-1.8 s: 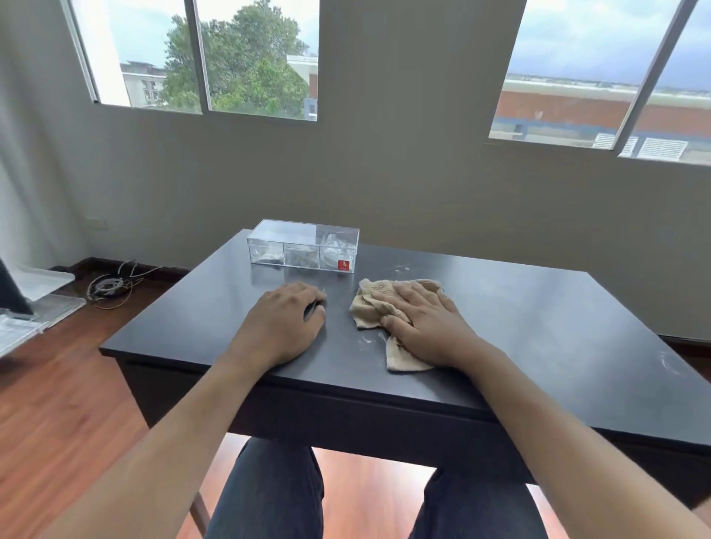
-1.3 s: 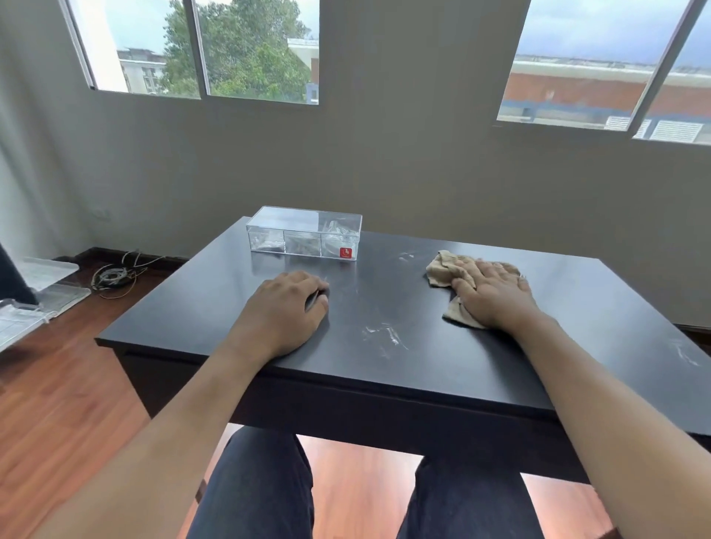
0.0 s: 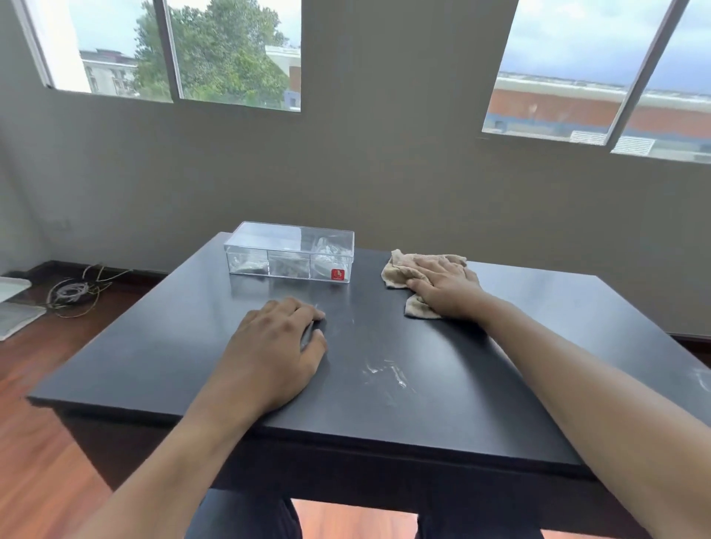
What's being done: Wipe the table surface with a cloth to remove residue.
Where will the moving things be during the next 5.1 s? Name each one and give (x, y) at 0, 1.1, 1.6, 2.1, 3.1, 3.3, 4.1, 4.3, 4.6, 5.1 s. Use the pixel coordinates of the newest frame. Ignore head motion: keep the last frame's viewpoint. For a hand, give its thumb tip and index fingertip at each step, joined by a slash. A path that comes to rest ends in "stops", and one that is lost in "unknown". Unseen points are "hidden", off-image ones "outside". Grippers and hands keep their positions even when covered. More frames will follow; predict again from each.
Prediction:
beige cloth: (427, 280) (477, 281) (438, 347) (475, 357) (480, 359) (488, 380) (514, 300) (508, 337) (560, 403) (581, 316)
left hand: (318, 330)/(323, 320) (322, 335)/(322, 321) (333, 335)/(337, 331) (415, 343)/(421, 333) (429, 311)/(427, 290) (435, 327)/(428, 298) (436, 342)/(432, 334) (446, 339)/(442, 330) (496, 343)/(484, 328) (508, 354)/(500, 351)
right hand: (413, 280)/(411, 261) (461, 276)/(455, 265) (420, 345)/(407, 311) (464, 348)/(445, 317) (469, 354)/(457, 318) (477, 372)/(460, 331) (496, 294)/(501, 275) (489, 330)/(485, 301) (558, 406)/(525, 364) (573, 306)/(571, 289)

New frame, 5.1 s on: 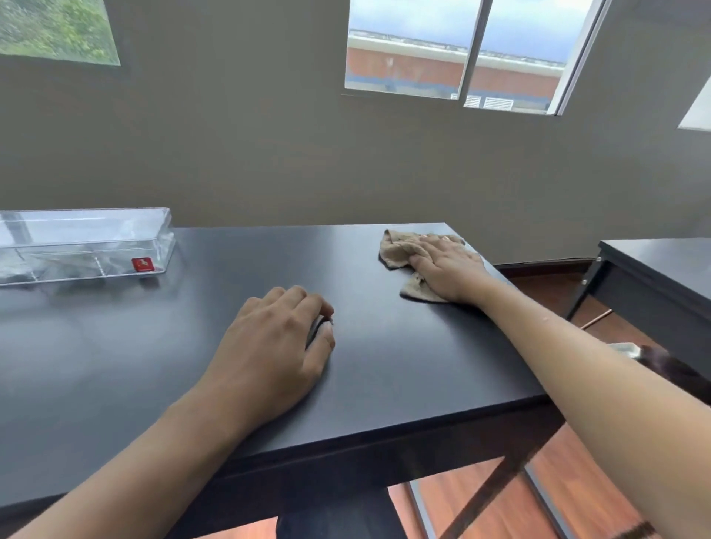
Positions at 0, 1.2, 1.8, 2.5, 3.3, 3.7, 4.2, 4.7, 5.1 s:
beige cloth: (425, 263) (485, 301) (400, 321) (357, 319) (48, 399) outside outside (139, 365) (45, 361)
left hand: (327, 323)/(329, 320) (325, 327)/(328, 324) (341, 297)/(341, 288) (401, 321)/(370, 277) (95, 391)/(81, 327) outside outside (190, 371)/(154, 312) (101, 350)/(61, 304)
right hand: (415, 256)/(417, 239) (473, 291)/(474, 272) (427, 282)/(408, 276) (436, 303)/(429, 284) (259, 361)/(254, 330) (259, 370)/(259, 338) (257, 371)/(258, 342) stops

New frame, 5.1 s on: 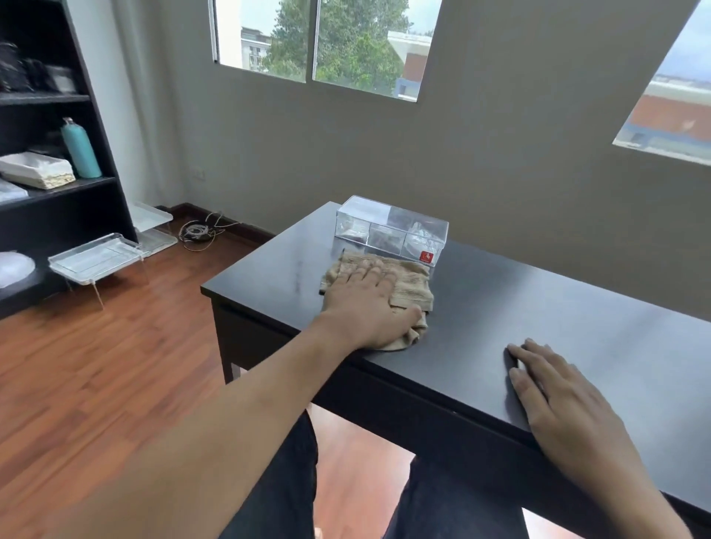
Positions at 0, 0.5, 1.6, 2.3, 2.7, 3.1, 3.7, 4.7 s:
beige cloth: (380, 296) (307, 269) (319, 274) (344, 300) (357, 283) (303, 283) (404, 317) (399, 321)
left hand: (418, 304)/(392, 266) (347, 275)/(319, 244) (352, 283)/(340, 251) (388, 312)/(369, 269) (396, 295)/(382, 259) (346, 292)/(327, 257) (452, 346)/(440, 296) (405, 297)/(378, 274)
right hand: (520, 372)/(510, 346) (521, 372)/(513, 350) (516, 372)/(509, 351) (519, 369)/(513, 350) (517, 369)/(511, 348) (519, 370)/(512, 349) (519, 368)/(512, 348) (478, 297)/(487, 285)

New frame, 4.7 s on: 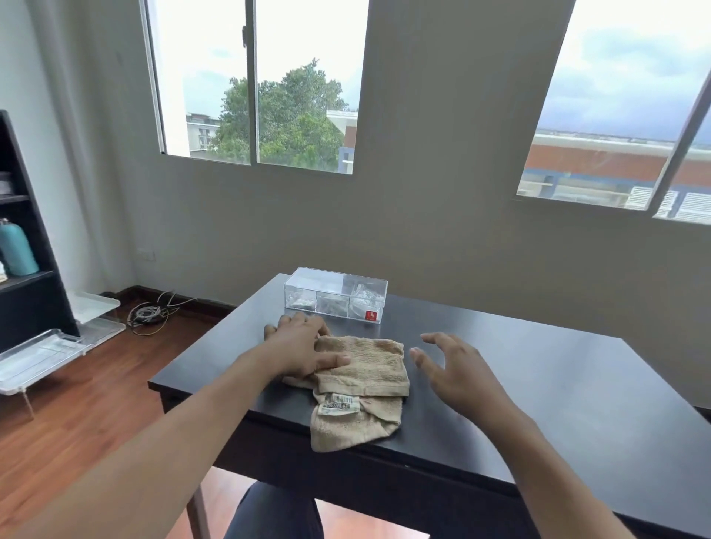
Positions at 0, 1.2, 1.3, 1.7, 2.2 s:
beige cloth: (350, 383) (459, 325) (502, 341) (696, 387) outside
left hand: (351, 360)/(327, 340) (424, 299)/(416, 282) (462, 304)/(454, 286) (634, 346)/(625, 325) (675, 429)/(673, 397)
right hand: (414, 350)/(423, 336) (517, 303)/(524, 285) (567, 309)/(573, 289) outside outside

